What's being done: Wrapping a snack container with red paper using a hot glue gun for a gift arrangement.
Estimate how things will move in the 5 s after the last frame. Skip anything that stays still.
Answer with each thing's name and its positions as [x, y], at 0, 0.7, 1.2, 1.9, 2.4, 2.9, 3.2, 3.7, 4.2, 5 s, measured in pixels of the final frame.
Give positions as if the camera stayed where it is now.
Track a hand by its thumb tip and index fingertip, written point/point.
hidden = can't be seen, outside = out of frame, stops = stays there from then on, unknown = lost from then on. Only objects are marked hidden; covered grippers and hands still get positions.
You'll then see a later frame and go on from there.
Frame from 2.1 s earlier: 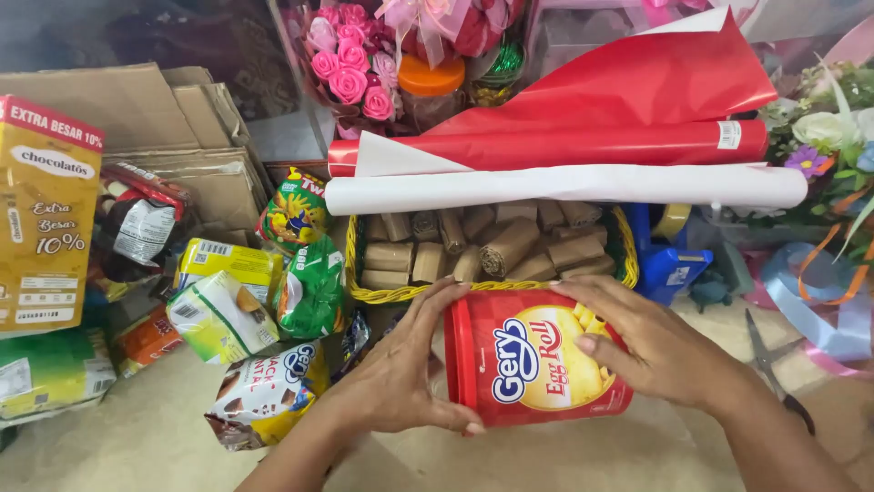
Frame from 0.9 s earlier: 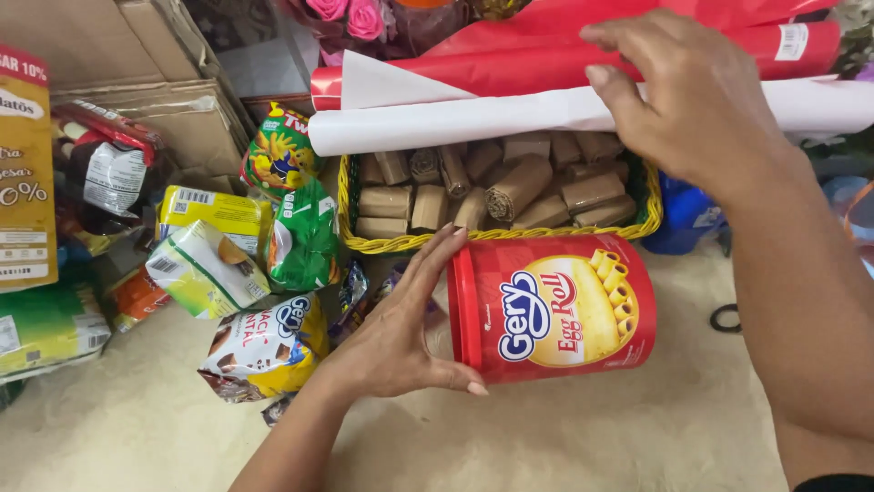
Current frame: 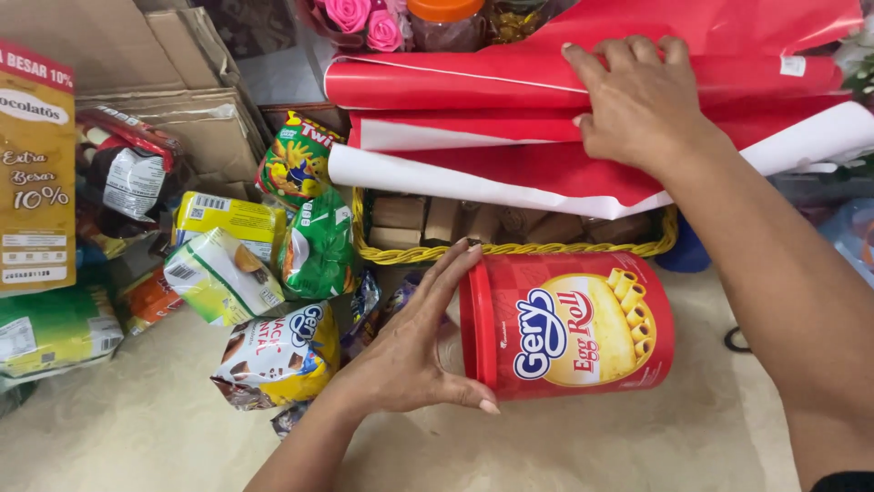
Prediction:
red Gery egg roll container: [567, 325] [566, 323] [567, 325] hidden hidden [564, 353] [555, 347] [557, 349] [558, 342] [572, 339]
wide red paper sheet: [635, 48] [627, 50] [613, 136] [592, 274] [634, 269] [618, 276] [598, 272] [580, 266] [578, 264] [595, 263]
left hand: [495, 411]/[479, 251] [495, 411]/[481, 249] [498, 408]/[481, 250] [483, 362]/[472, 250] [487, 410]/[496, 272] [487, 381]/[511, 300] [514, 390]/[498, 288] [502, 365]/[489, 279] [499, 352]/[487, 277] [502, 342]/[504, 277]
right hand: [577, 119]/[572, 42] [540, 152]/[548, 116] unknown

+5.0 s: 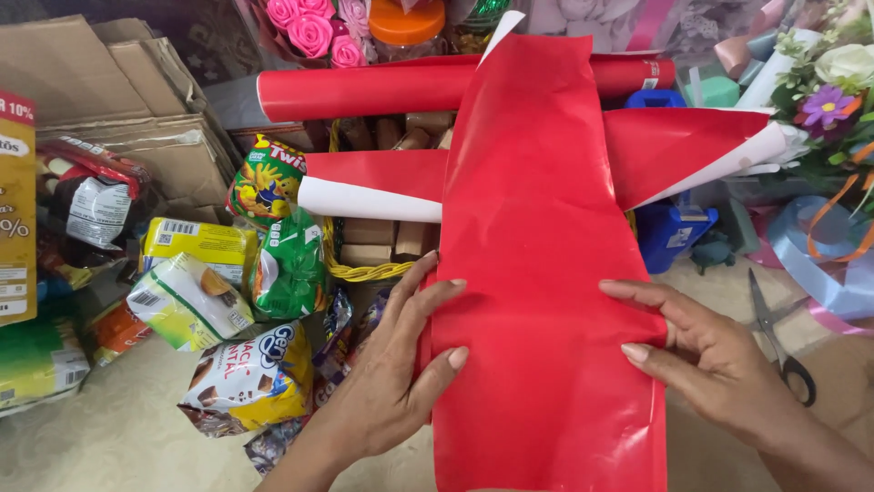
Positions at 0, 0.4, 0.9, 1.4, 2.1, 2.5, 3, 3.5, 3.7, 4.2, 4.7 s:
red Gery egg roll container: [533, 342] [531, 346] [513, 346] [522, 348] [522, 348] [530, 384] [534, 363] [521, 358] [516, 357] [542, 362] [547, 353]
wide red paper sheet: [539, 267] [541, 264] [563, 244] [427, 72] [440, 106] stops
curled red paper strip with white back: [631, 159] [631, 159] [631, 159] [631, 159] [561, 166] [493, 265] [539, 230] [548, 209] [547, 210] [564, 204] [558, 204]
left hand: [460, 348]/[463, 285] [486, 396]/[472, 306] [491, 410]/[447, 269] [490, 402]/[448, 272] [489, 393]/[451, 277] [481, 392]/[456, 309] [484, 398]/[479, 318] [490, 419]/[488, 347] [485, 463]/[487, 349] [511, 395]/[512, 340] [499, 396]/[511, 299]
right hand: [630, 347]/[602, 287] [631, 364]/[599, 309] [676, 290]/[654, 237] [447, 216]/[495, 77] [513, 211]/[514, 210] [614, 323]/[606, 314] [593, 194]/[580, 189] [537, 352]/[508, 290] [579, 403]/[564, 371] [571, 430]/[560, 315] [579, 421]/[560, 302]

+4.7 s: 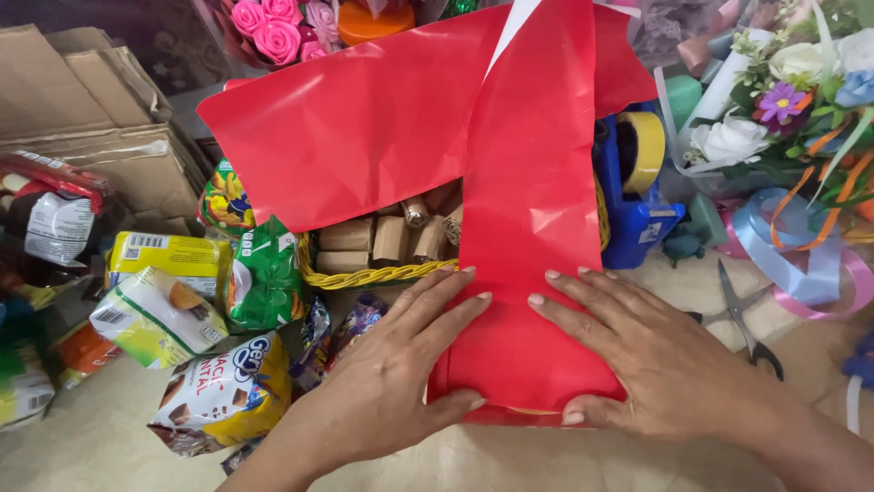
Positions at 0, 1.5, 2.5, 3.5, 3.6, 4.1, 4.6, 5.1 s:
red Gery egg roll container: [526, 353] [560, 350] [553, 337] [544, 333] stops
left hand: [480, 399]/[487, 301] [502, 413]/[538, 313] [522, 382]/[534, 293] [501, 430]/[527, 287] [502, 431]/[527, 288] [524, 400]/[524, 289] [511, 395]/[520, 294] [536, 367]/[534, 288]
right hand: [560, 419]/[536, 301] [616, 407]/[589, 296] [609, 349]/[569, 262] [576, 354]/[556, 289] [576, 356]/[557, 290] [573, 363]/[556, 295] [573, 365]/[555, 300] [569, 371]/[545, 300]

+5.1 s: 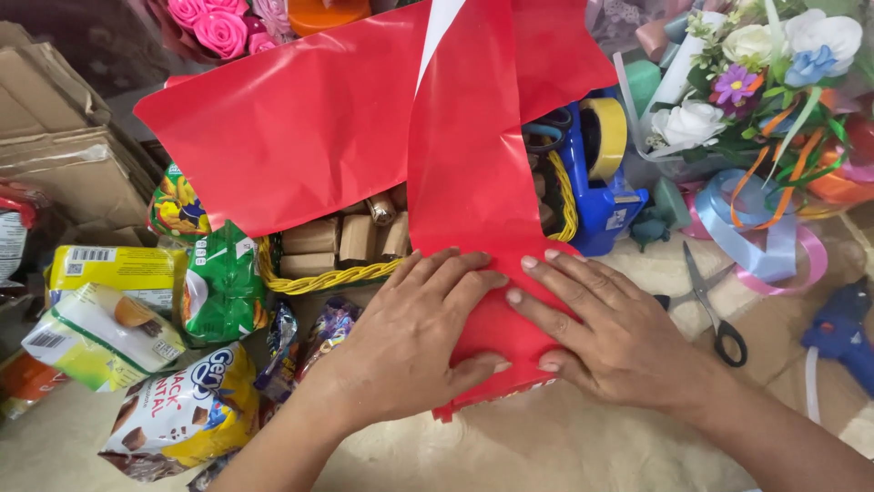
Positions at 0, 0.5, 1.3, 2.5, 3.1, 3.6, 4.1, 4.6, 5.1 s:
blue hot glue gun: [841, 328] [841, 328] [841, 328] [841, 328] [841, 328] [841, 329] [838, 330] outside outside
left hand: [506, 363]/[502, 282] [505, 365]/[498, 284] [495, 367]/[494, 286] [511, 377]/[512, 291] [502, 372]/[512, 291] [497, 439]/[510, 290] [492, 433]/[510, 288] stops
right hand: [540, 364]/[513, 294] [605, 344]/[576, 274] [587, 347]/[564, 274] [594, 339]/[568, 318] [604, 346]/[588, 308] [857, 385]/outside [854, 384]/outside outside outside/[845, 340]

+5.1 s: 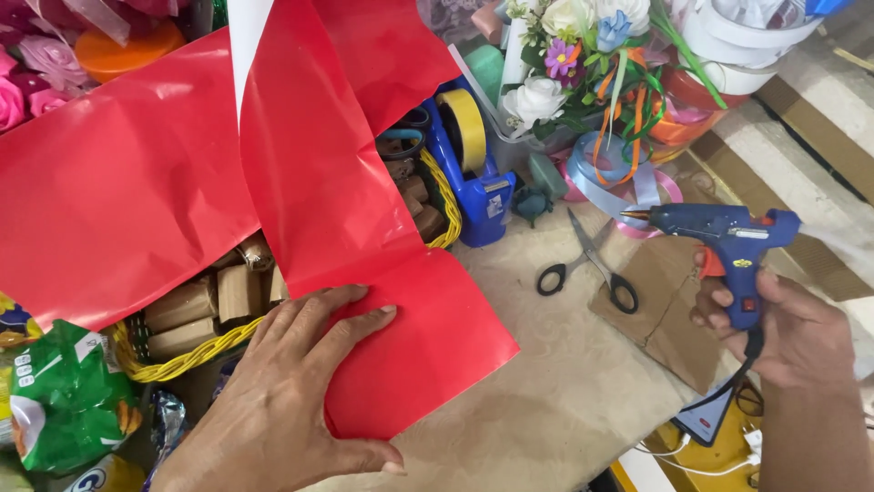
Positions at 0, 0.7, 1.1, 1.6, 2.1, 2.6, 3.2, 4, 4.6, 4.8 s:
red Gery egg roll container: hidden [400, 358] [394, 364] [399, 371] [390, 366] [390, 365] [393, 362] [386, 363] stops
curled red paper strip with white back: [345, 225] [326, 241] [321, 244] [319, 234] [316, 241] stops
blue hot glue gun: [727, 239] [609, 414] [508, 464] [490, 436] [472, 463] [512, 439] [557, 435] [463, 478] [450, 482] [442, 487]
left hand: [406, 466]/[391, 310] [376, 379]/[386, 314] [353, 359]/[383, 315] [362, 362]/[387, 314] [344, 357]/[387, 314] [368, 386]/[387, 312] [373, 393]/[389, 313] [346, 351]/[386, 313] stops
right hand: [764, 275]/[707, 266] [625, 439]/[602, 392] outside/[520, 421] [513, 444]/[500, 392] outside/[489, 412] [541, 451]/[519, 405] [581, 466]/[555, 407] outside/[491, 431] [497, 476]/[490, 442] [491, 459]/[492, 450]

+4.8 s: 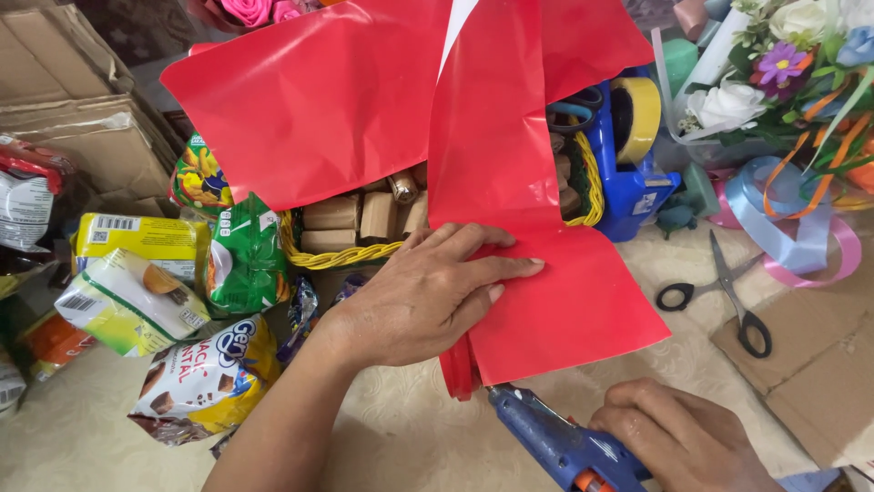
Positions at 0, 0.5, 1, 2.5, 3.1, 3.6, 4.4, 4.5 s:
blue hot glue gun: [560, 440] [566, 440] [572, 437] [605, 440] [653, 438] [672, 442] [714, 422] [717, 423]
right hand: [597, 438]/[596, 432] [604, 441]/[621, 446] [614, 442]/[608, 432] [631, 469]/[627, 430] [667, 451]/[681, 455] [672, 452]/[680, 427] [708, 444]/[732, 441] [712, 446]/[736, 445]

